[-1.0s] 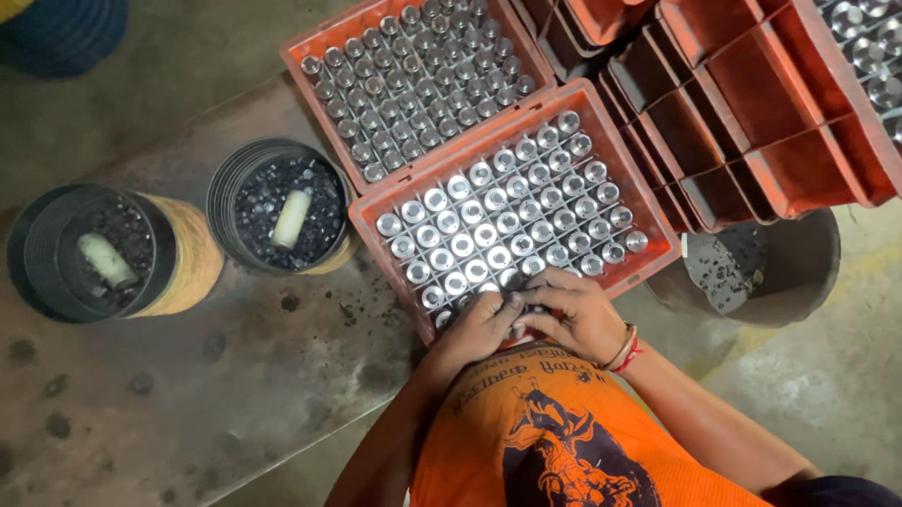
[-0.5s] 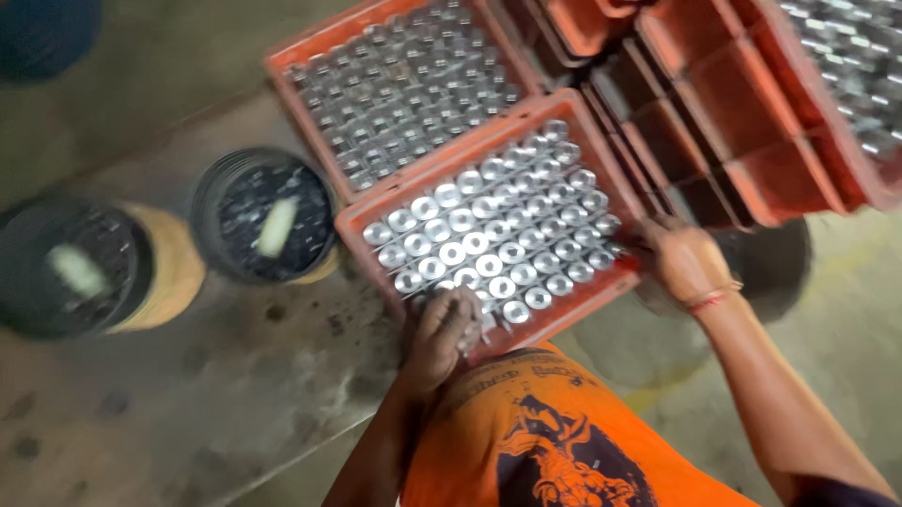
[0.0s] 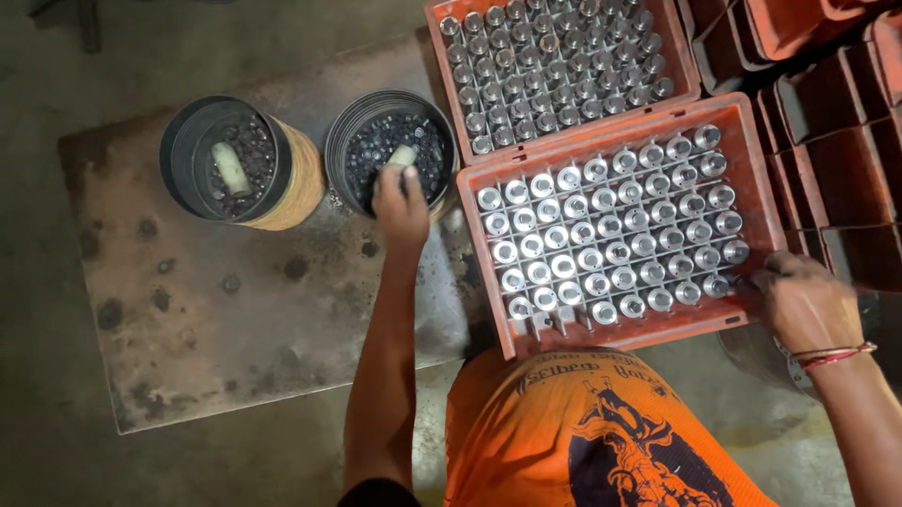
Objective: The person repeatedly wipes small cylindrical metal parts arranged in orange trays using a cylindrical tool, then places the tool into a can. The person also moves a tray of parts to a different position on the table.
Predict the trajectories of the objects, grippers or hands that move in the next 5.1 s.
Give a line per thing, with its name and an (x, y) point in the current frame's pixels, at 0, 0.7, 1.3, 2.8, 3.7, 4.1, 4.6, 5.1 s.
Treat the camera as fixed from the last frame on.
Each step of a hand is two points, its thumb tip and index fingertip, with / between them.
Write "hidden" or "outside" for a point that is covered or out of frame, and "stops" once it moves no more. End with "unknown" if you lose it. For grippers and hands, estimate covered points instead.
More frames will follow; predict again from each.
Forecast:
pale cream cylindrical tool: (399, 165) (401, 160) (612, 342) (519, 240) (517, 186) (516, 231) (577, 251) (544, 320)
left hand: (413, 169)/(406, 165) (407, 179)/(384, 152) (602, 368)/(584, 327) (534, 361)/(477, 287) (531, 355)/(477, 285) (536, 364)/(489, 286) (531, 363)/(480, 287) (528, 365)/(474, 292)
right hand: (746, 292)/(760, 287) (759, 284)/(760, 290) (646, 364)/(654, 292) (515, 256)/(515, 217) (511, 197)/(523, 147) (518, 233)/(514, 196) (579, 260)/(602, 217) (556, 333)/(543, 315)

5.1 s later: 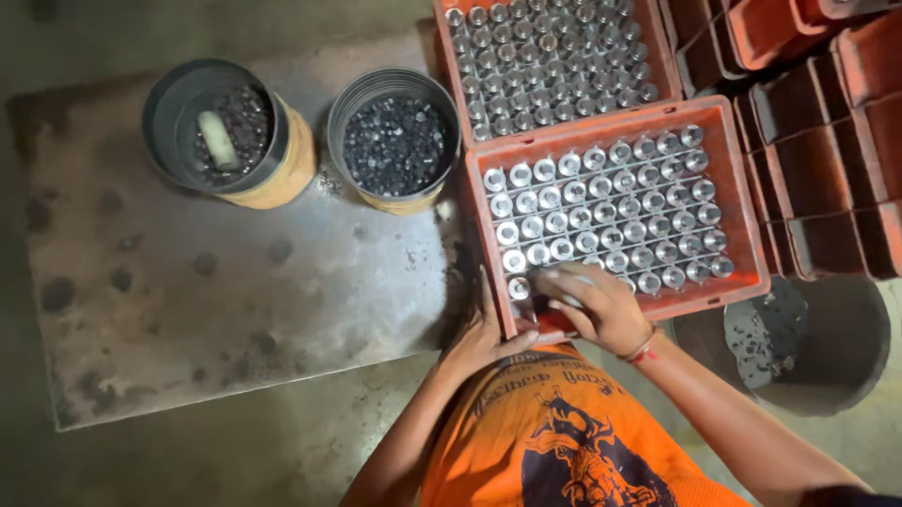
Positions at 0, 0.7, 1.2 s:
pale cream cylindrical tool: (560, 286) (577, 243) (645, 174)
right hand: (567, 301)/(557, 282) (583, 255)/(589, 218) (634, 191)/(665, 153)

